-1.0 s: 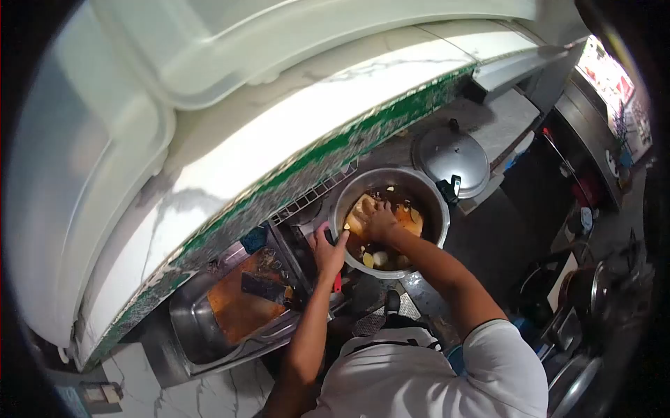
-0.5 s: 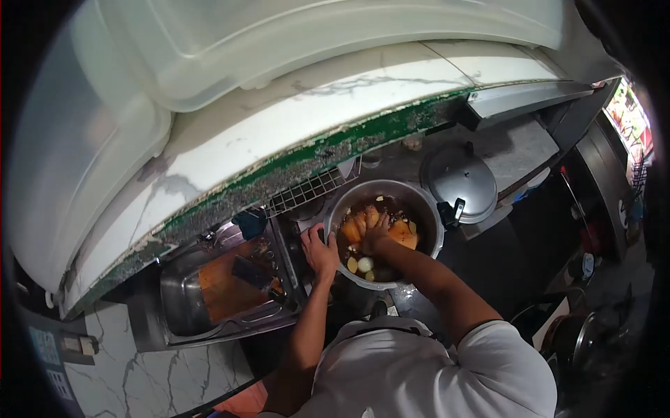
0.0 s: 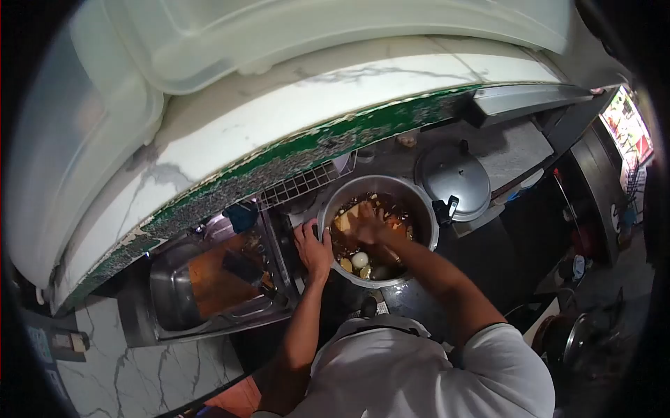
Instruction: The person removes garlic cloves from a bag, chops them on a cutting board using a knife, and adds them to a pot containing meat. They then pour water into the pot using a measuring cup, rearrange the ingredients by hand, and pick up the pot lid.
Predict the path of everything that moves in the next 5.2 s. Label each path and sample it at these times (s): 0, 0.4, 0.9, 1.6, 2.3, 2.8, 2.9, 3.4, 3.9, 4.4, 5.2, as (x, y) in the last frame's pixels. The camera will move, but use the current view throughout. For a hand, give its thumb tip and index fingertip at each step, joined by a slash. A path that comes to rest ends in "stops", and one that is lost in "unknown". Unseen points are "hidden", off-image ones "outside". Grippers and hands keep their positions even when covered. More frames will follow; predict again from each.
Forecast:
slab of pork belly: (352, 220) (357, 219) (365, 217) (372, 254) (361, 248) stops
slab of pork belly: (396, 227) (368, 242) (384, 235) (379, 215) (391, 225) (388, 222) (384, 222) (392, 227) stops
peeled onion half: (360, 260) (350, 259) (353, 263) (351, 209) (372, 204) stops
peeled onion half: (347, 264) (344, 264) (356, 271) (338, 232) (355, 212) (361, 213) stops
left hand: (326, 231)/(314, 221) (325, 228)/(313, 218) (325, 227)/(314, 216) (323, 229)/(312, 218) (323, 229)/(312, 216) (327, 228)/(312, 217) (327, 229)/(310, 218) (284, 253)/(279, 247) (263, 283)/(260, 280) (294, 329)/(296, 318) (355, 285)/(349, 280)
right hand: (348, 234)/(352, 213) (376, 259)/(378, 233) (391, 250)/(394, 223) (375, 224)/(374, 208) (385, 234)/(381, 218) (393, 235)/(393, 232) (390, 237)/(387, 231) (226, 305)/(221, 296) (191, 342)/(184, 335) (269, 304)/(266, 295) (451, 224)/(452, 230)

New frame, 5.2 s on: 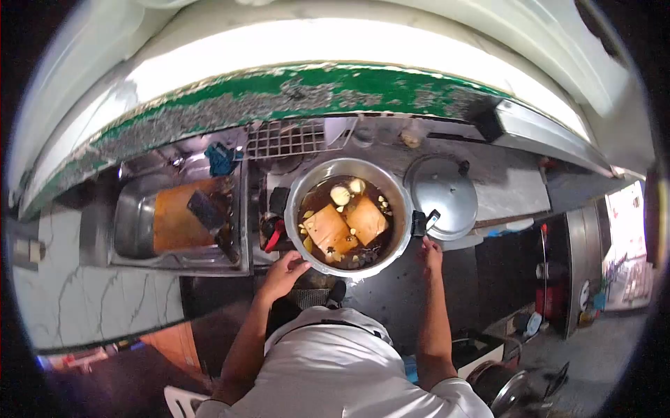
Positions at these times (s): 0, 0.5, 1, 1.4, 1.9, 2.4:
silver pressure cooker lid: (443, 196) (442, 197) (451, 204) (450, 203) (451, 209) (471, 225)
left hand: (308, 265)/(304, 258) (285, 282)/(281, 274) (278, 278)/(274, 271) (283, 281)/(278, 273) stops
right hand: (426, 237)/(425, 243) (423, 231)/(422, 233) (451, 245)/(443, 243) (455, 245)/(446, 237) (462, 247)/(454, 238) (505, 260)/(499, 248)

